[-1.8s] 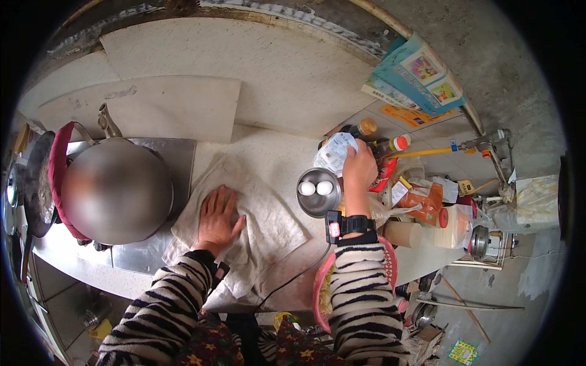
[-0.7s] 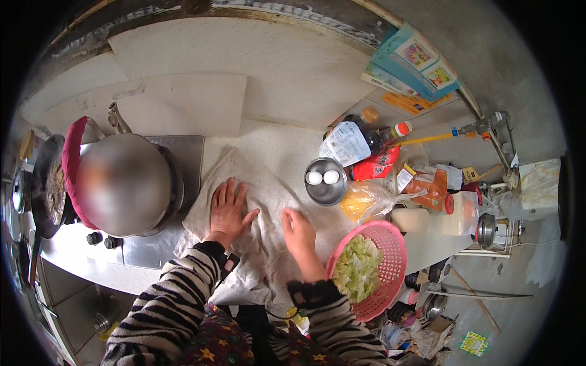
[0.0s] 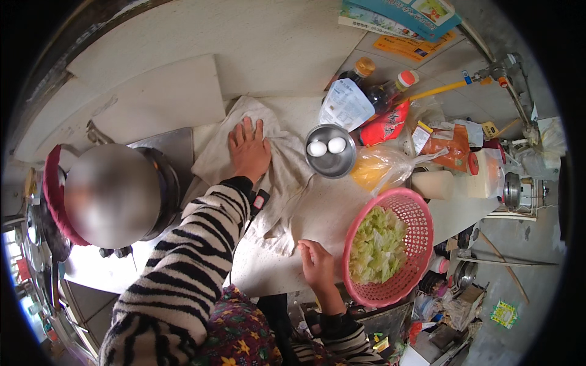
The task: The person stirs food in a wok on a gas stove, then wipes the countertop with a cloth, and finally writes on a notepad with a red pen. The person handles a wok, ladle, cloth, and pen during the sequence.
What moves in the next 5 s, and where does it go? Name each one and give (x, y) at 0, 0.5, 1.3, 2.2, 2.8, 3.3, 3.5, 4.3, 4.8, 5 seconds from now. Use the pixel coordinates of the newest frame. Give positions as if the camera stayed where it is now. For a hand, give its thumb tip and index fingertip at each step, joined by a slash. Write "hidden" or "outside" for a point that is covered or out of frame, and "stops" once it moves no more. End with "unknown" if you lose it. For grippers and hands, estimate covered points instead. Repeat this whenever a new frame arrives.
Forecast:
white wiping cloth: (261, 169) (254, 231) (248, 249) (254, 235) (254, 252) (248, 269) (247, 278) (274, 305) (346, 275) (334, 253)
pink colander of cabbage: (388, 247) (388, 247) (388, 247) (388, 247) (388, 247) (388, 248) (387, 249) (295, 238) stops
left hand: (265, 141)/(257, 122) (255, 223)/(242, 202) (226, 222)/(211, 206) (267, 229)/(265, 206) (244, 246)/(253, 232) (253, 280)/(261, 271) (251, 288)/(259, 281) (271, 309)/(279, 297) (337, 273)/(340, 258) (339, 256)/(336, 245)
right hand: (303, 246)/(303, 242) (293, 268)/(293, 259) (282, 276)/(278, 264) (304, 294)/(302, 289) (335, 311)/(336, 308) (393, 276)/(384, 272) (388, 277)/(384, 271) (332, 266)/(324, 253) (385, 312)/(382, 303) (388, 308)/(383, 301)

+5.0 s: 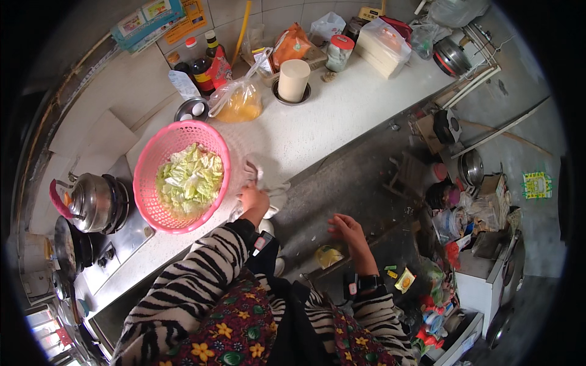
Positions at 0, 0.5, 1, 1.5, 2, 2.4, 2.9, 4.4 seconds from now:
white wiping cloth: (256, 190) (289, 175) (340, 113) (347, 116) (287, 146) (261, 160) (312, 140) (342, 77)
left hand: (262, 191)/(256, 183) (292, 144)/(299, 143) (300, 110)/(304, 112) (280, 161)/(278, 163) (250, 209)/(250, 209) (245, 244)/(246, 243) (254, 202)/(259, 207) (311, 153)/(316, 163)
right hand: (337, 217)/(334, 215) (300, 182)/(303, 157) (364, 101)/(355, 86) (350, 120)/(347, 106) (297, 150)/(283, 144) (244, 162)/(239, 161) (321, 144)/(308, 142) (346, 68)/(342, 62)

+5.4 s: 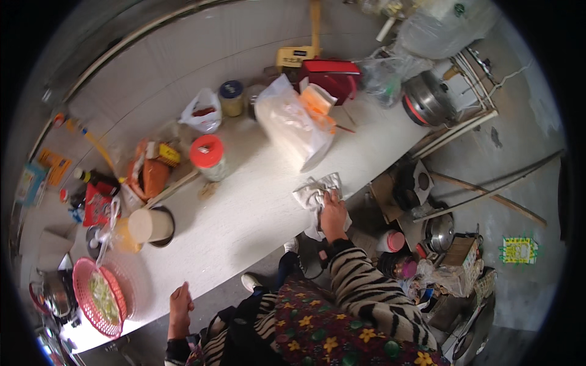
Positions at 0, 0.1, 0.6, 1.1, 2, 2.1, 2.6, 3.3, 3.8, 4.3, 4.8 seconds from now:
white wiping cloth: (320, 199) (326, 190) (360, 152) (364, 154) (385, 148) (388, 146) (403, 136) (397, 148) (404, 138) (404, 135) (394, 148)
left hand: (185, 283)/(187, 297) (184, 280)/(186, 294) (225, 245)/(226, 259) (234, 233)/(236, 247) (263, 220)/(235, 205) (265, 221)/(237, 209) (283, 207)/(264, 221) (280, 213)/(251, 209) (291, 208)/(266, 210) (292, 207)/(266, 213) (295, 202)/(260, 198)
right hand: (327, 207)/(327, 193) (332, 198)/(333, 184) (366, 158)/(367, 149) (369, 164)/(368, 153) (390, 161)/(390, 149) (396, 156)/(394, 145) (408, 146)/(406, 135) (405, 156)/(402, 146) (411, 146)/(407, 136) (410, 141)/(407, 133) (400, 159)/(398, 148)

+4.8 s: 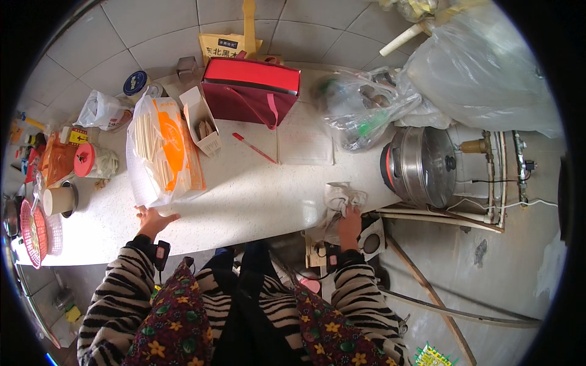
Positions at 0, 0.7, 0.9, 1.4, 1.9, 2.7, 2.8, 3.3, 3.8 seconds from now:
white wiping cloth: (342, 201) (337, 200) (343, 193) (354, 185) (359, 177) (321, 198) (304, 207) (239, 197) (239, 197)
left hand: (178, 219)/(152, 200) (178, 218)/(154, 201) (176, 218)/(157, 207) (174, 222)/(158, 207) (174, 220)/(156, 214) (164, 231)/(154, 222) (158, 235)/(154, 234) (139, 264)/(142, 277) (110, 296)/(122, 305)
right hand: (343, 217)/(348, 203) (342, 212)/(346, 197) (347, 206)/(352, 191) (358, 196)/(362, 183) (364, 191)/(368, 176) (329, 199)/(330, 192) (310, 201)/(310, 195) (247, 181)/(250, 169) (178, 248)/(183, 246)

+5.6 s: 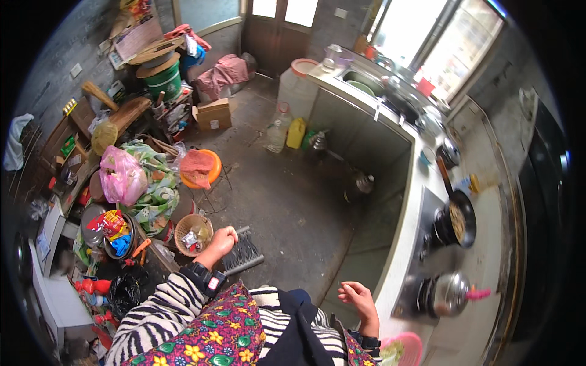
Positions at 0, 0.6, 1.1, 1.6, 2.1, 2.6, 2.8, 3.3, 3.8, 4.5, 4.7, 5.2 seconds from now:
left hand: (229, 241)/(234, 242) (229, 180)/(234, 180) (205, 147)/(208, 144) (190, 144)/(195, 142) (250, 205)/(249, 199) (339, 264)/(348, 260) (347, 276)/(357, 267) (334, 344)/(341, 331) outside outside outside outside
right hand: (345, 286)/(342, 284) (340, 149)/(338, 153) (297, 103)/(296, 108) (262, 86)/(262, 90) (208, 110)/(212, 112) (221, 203)/(225, 196) (221, 239)/(223, 228) (217, 323)/(218, 312) (186, 362)/(187, 354) outside outside outside

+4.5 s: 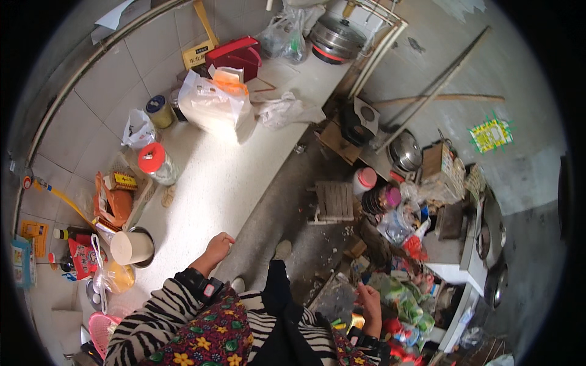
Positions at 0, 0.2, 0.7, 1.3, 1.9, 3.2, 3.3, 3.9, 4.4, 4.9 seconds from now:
red pen: (263, 90) (263, 90) (263, 90) (263, 90) (263, 90) (263, 90) (263, 90) (263, 90) (259, 101) (276, 93)
left hand: (227, 240)/(233, 243) (238, 217)/(245, 219) (271, 171)/(276, 173) (328, 191)/(329, 195) (316, 181)/(318, 186) (309, 154)/(313, 157) (305, 155)/(308, 158) (281, 149)/(284, 153) (285, 141)/(286, 146) (290, 114)/(288, 113)
right hand: (361, 283)/(357, 293) (374, 241)/(372, 250) (386, 244)/(383, 252) (390, 333)/(381, 339) (401, 315)/(393, 321) (410, 164)/(409, 172) (405, 155)/(405, 163) (328, 79)/(329, 81) (273, 103)/(273, 101) (286, 98)/(284, 96)

